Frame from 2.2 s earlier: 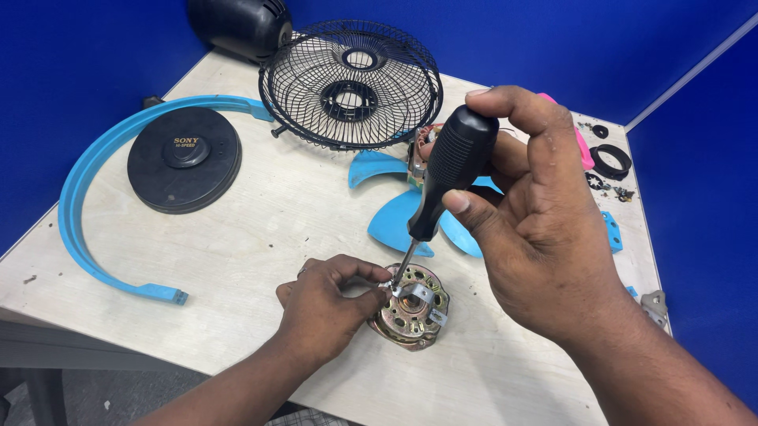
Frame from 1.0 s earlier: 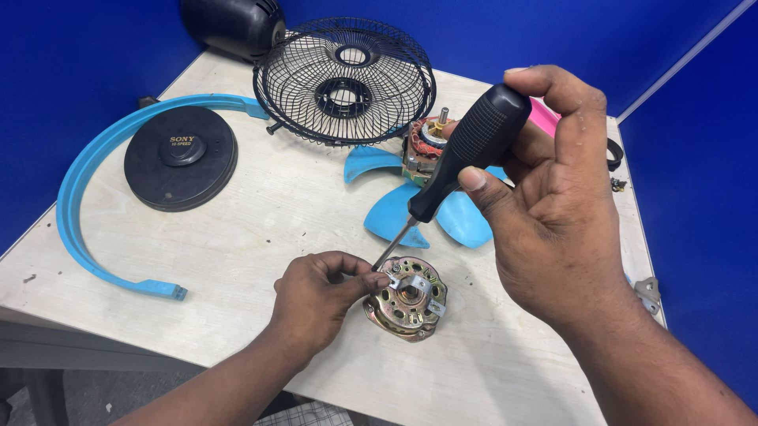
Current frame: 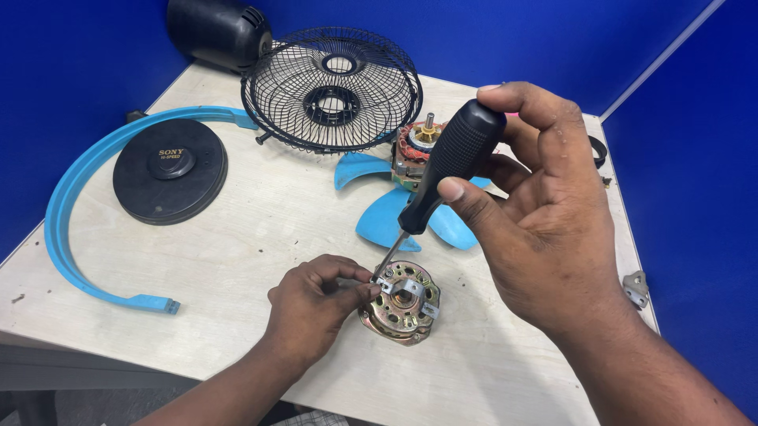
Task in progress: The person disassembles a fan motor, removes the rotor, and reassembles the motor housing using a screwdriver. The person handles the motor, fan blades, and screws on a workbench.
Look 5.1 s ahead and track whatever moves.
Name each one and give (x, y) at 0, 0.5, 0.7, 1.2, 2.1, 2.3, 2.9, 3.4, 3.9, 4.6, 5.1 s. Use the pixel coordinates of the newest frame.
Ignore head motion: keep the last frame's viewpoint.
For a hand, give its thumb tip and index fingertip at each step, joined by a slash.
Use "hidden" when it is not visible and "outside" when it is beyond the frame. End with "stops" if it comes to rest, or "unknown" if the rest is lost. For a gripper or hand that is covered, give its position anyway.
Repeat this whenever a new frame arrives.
black-handled screwdriver: (437, 183) (447, 195) (451, 197) (450, 197) (446, 197) (446, 199) (425, 205) (419, 203) (412, 209) (411, 218) (407, 218)
right hand: (447, 188)/(489, 100) (456, 202)/(495, 120) (465, 203)/(504, 125) (461, 195)/(505, 119) (458, 202)/(497, 125) (459, 206)/(496, 127) (426, 221)/(458, 134) (425, 209)/(447, 135) (434, 181)/(445, 157) (381, 199)/(416, 173) (419, 180)/(441, 165)

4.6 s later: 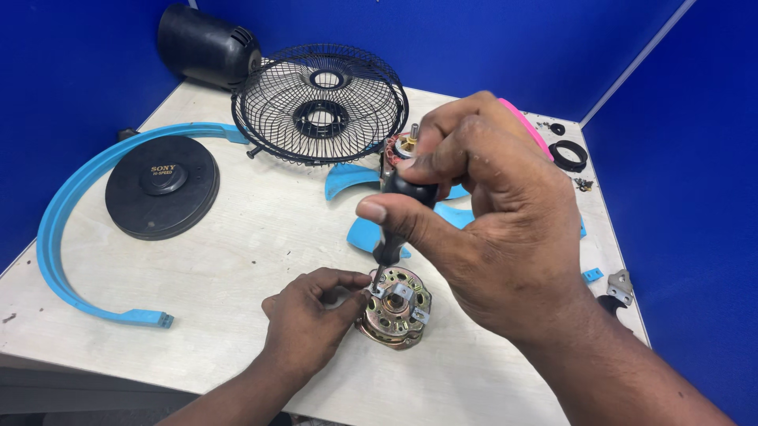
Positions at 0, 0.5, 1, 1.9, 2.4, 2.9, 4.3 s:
black-handled screwdriver: (399, 225) (396, 225) (383, 228) (397, 212) (398, 198) (400, 202) (394, 200)
left hand: (368, 296)/(367, 288) (371, 298)/(364, 296) (369, 299)/(367, 282) (403, 254)/(389, 219) (399, 237)/(379, 189) (411, 257)/(382, 210) (388, 236)/(389, 196)
right hand: (370, 208)/(403, 182) (406, 188)/(426, 174) (393, 203)/(402, 182) (375, 225)/(412, 203) (374, 205)/(419, 185) (368, 225)/(407, 186) (399, 196)/(392, 145)

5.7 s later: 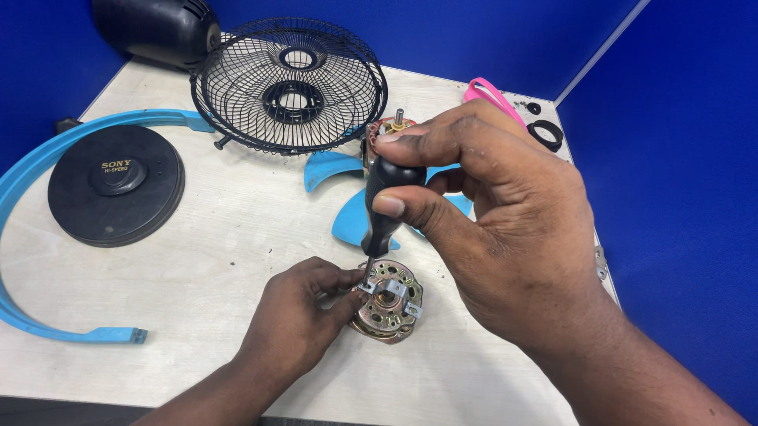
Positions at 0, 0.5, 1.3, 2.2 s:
black-handled screwdriver: (384, 217) (399, 228) (428, 224) (470, 376)
round metal motor end cover with bracket: (386, 302) (392, 315) (388, 310) (358, 291)
left hand: (365, 298)/(360, 288) (369, 298)/(368, 289) (363, 294)/(366, 277) (332, 277)/(342, 256)
right hand: (387, 203)/(390, 161) (403, 223)/(411, 168) (438, 208)/(468, 154) (396, 246)/(386, 242)

